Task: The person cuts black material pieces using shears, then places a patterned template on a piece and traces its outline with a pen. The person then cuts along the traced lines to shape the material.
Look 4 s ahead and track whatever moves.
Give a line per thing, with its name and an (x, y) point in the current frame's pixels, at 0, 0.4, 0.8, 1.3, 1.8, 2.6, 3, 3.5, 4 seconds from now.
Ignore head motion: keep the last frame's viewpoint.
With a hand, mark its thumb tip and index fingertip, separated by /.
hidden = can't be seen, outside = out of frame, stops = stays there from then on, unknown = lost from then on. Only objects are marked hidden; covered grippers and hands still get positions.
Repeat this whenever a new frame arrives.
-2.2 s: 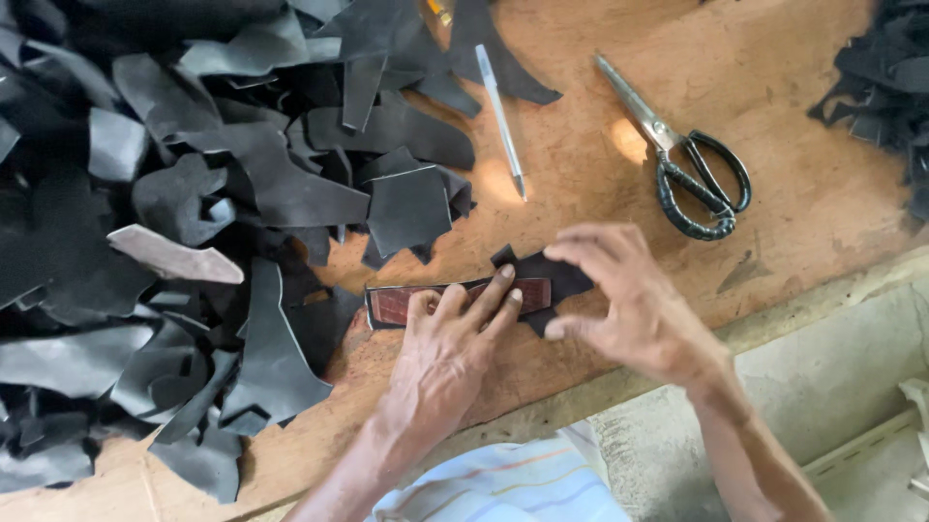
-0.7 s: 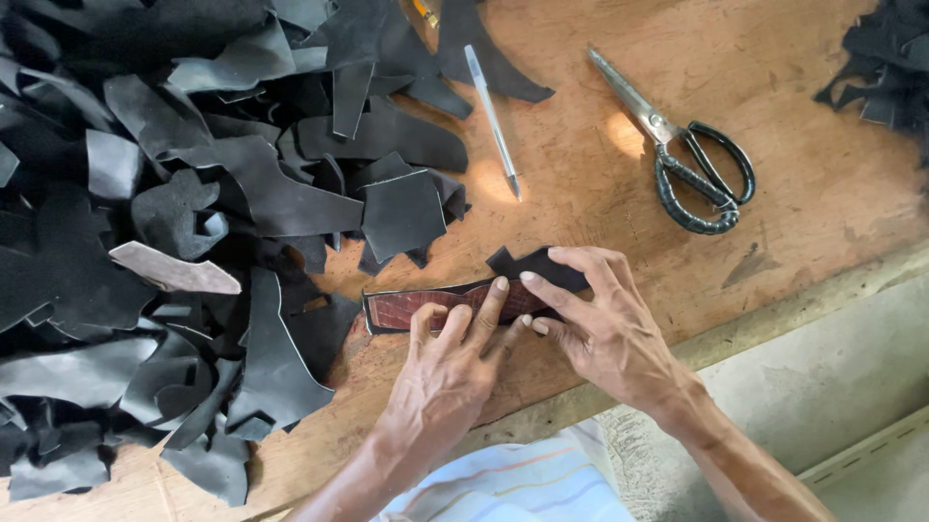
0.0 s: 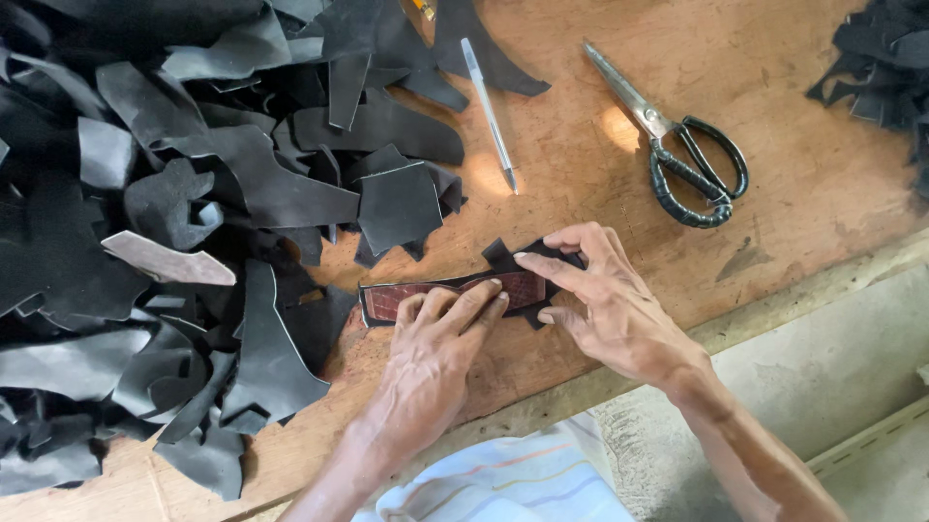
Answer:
translucent white ballpoint pen: (489, 115) (489, 115) (489, 115) (489, 115) (515, 131) (509, 246) (507, 244) (570, 210) (653, 221)
left hand: (456, 353)/(498, 295) (511, 358)/(511, 297) (508, 360)/(509, 301) (514, 361)/(512, 301) (518, 361)/(509, 299) (513, 363)/(506, 317) (515, 366)/(512, 321) (514, 361)/(510, 304) (525, 369)/(513, 302)
right hand: (556, 316)/(520, 263) (547, 320)/(518, 260) (558, 319)/(517, 257) (499, 177)/(519, 152) (463, 194)/(473, 182) (458, 278)/(463, 266) (454, 278)/(459, 265) (527, 251)/(530, 237) (563, 243)/(569, 233)

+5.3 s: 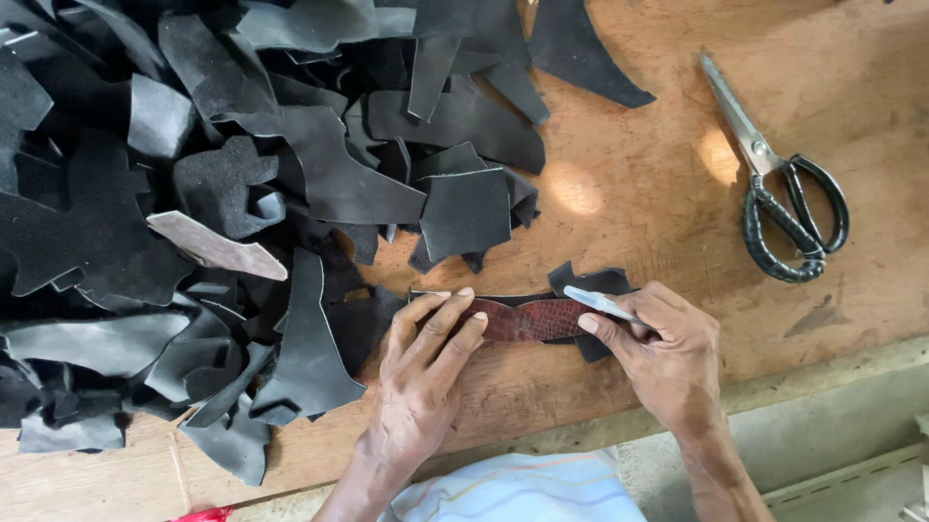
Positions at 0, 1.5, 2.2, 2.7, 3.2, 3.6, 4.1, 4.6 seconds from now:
translucent white ballpoint pen: (617, 312) (620, 298) (619, 294) (626, 290) stops
left hand: (466, 346)/(478, 316) (458, 349)/(479, 315) (450, 359)/(480, 313) (417, 336)/(427, 294) (423, 328)/(420, 281) (422, 329)/(419, 283) (422, 330)/(416, 279) (419, 349)/(444, 314)

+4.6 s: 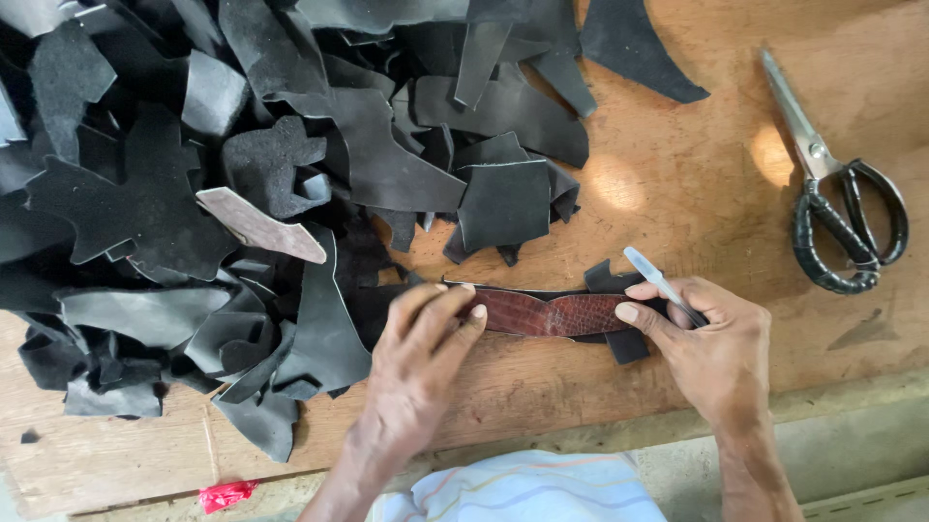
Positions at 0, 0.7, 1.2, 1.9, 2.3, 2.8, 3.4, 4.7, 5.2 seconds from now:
translucent white ballpoint pen: (666, 289) (664, 289) (666, 287) (770, 321) (504, 296) (483, 311) (486, 303) (688, 281) (624, 290)
reddish-brown crocodile-patterned template strip: (546, 315) (544, 314) (543, 313) (544, 311) (547, 305) (554, 294) (550, 298) (545, 309) (538, 309)
left hand: (449, 339)/(477, 305) (480, 398)/(536, 326) (493, 390)/(537, 325) (576, 404)/(564, 323) (582, 409)/(557, 323) (584, 402)/(571, 330) (580, 403)/(573, 331) (583, 391)/(582, 321) (585, 397)/(581, 321)
right hand: (626, 310)/(636, 287) (624, 310)/(637, 287) (624, 310)/(637, 289) (669, 317)/(635, 311) (456, 326)/(458, 316) (437, 326)/(444, 311) (442, 318)/(444, 309) (610, 295)/(612, 280) (559, 305)/(568, 291)

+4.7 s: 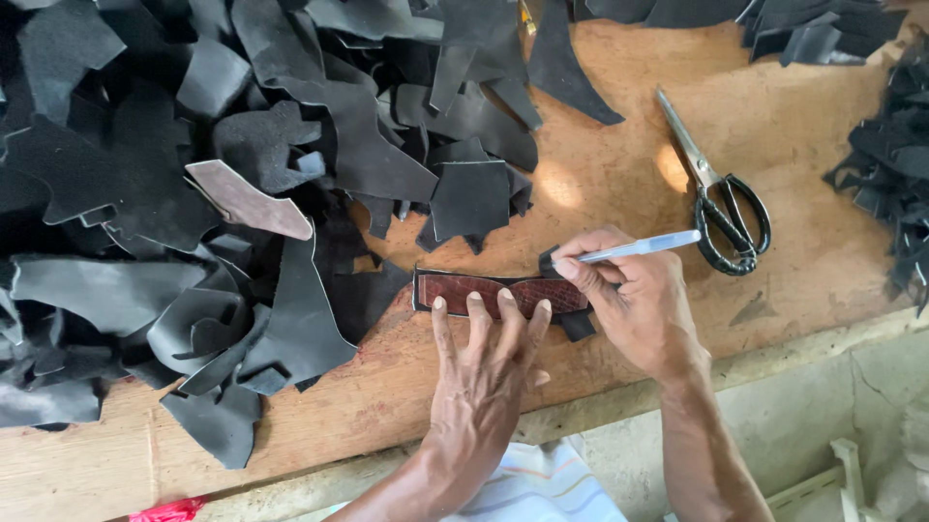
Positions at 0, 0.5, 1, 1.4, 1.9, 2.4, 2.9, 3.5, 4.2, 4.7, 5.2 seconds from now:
translucent white ballpoint pen: (624, 251) (576, 263) (547, 252) (450, 247) (490, 258) (564, 264) (571, 269) (543, 281) (447, 266) (563, 277) (585, 277)
right hand: (564, 267)/(565, 257) (522, 280)/(528, 269) (509, 277)/(515, 266) (434, 269)/(432, 262) (446, 274)/(445, 265) (519, 282)/(513, 270) (526, 286)/(521, 277) (508, 290)/(505, 279) (424, 282)/(428, 276) (518, 290)/(517, 276) (544, 287)/(536, 272)

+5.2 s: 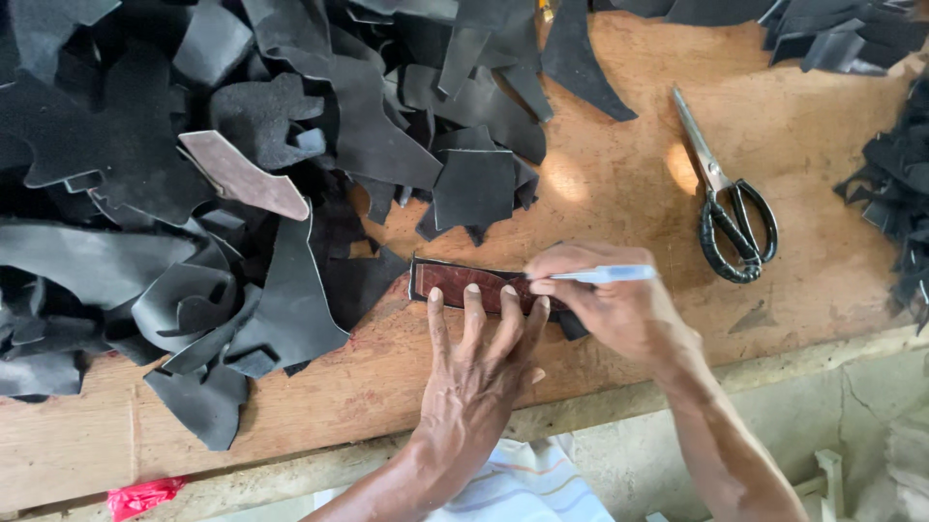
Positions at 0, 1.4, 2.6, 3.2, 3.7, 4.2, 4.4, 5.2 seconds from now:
translucent white ballpoint pen: (588, 276) (661, 287) (662, 299) (666, 292) (660, 308) (645, 311) (656, 308) (589, 345)
left hand: (539, 372)/(538, 299) (559, 369)/(562, 298) (511, 360)/(556, 299) (534, 303)/(564, 299) (511, 292)/(575, 290) (506, 296)/(569, 289) (511, 294)/(576, 289) (519, 289)/(570, 300)
right hand: (545, 284)/(538, 268) (595, 287)/(588, 276) (611, 304)/(615, 291) (616, 299)/(619, 288) (604, 316)/(610, 305) (589, 318)/(589, 310) (600, 321)/(607, 307) (541, 330)/(536, 317)

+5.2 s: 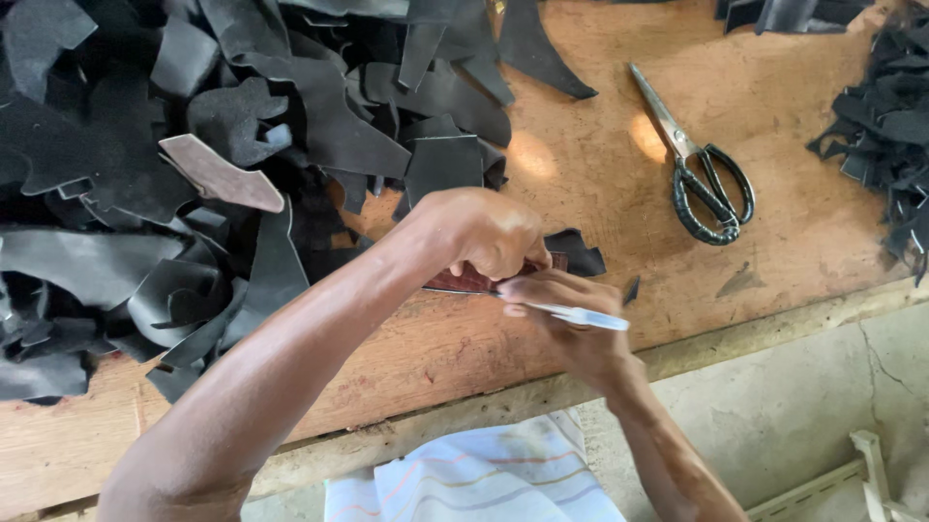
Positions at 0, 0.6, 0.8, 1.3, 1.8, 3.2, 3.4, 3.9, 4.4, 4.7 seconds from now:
translucent white ballpoint pen: (565, 312) (458, 320) (447, 314) (560, 304) (625, 279) (545, 116) (595, 153) (621, 214) (659, 144) (628, 136)
reddish-brown crocodile-patterned template strip: (485, 273) (486, 267) (487, 268) (490, 272) (480, 268) (479, 269) (480, 269) (484, 269) (505, 210) (463, 129)
left hand: (495, 265)/(548, 274) (498, 266)/(545, 275) (499, 266)/(545, 273) (505, 264)/(542, 268) (516, 293)/(546, 268) (476, 307)/(518, 247) (471, 301)/(514, 231) (510, 296)/(514, 243) (514, 241)/(511, 181) (435, 224)/(433, 176)
right hand: (519, 302)/(511, 289) (437, 303)/(430, 293) (431, 300)/(429, 291) (534, 302)/(526, 284) (592, 288)/(593, 275) (580, 166)/(594, 141) (607, 182)/(622, 164) (596, 239)/(601, 232) (633, 170)/(635, 142) (707, 187)/(727, 162)

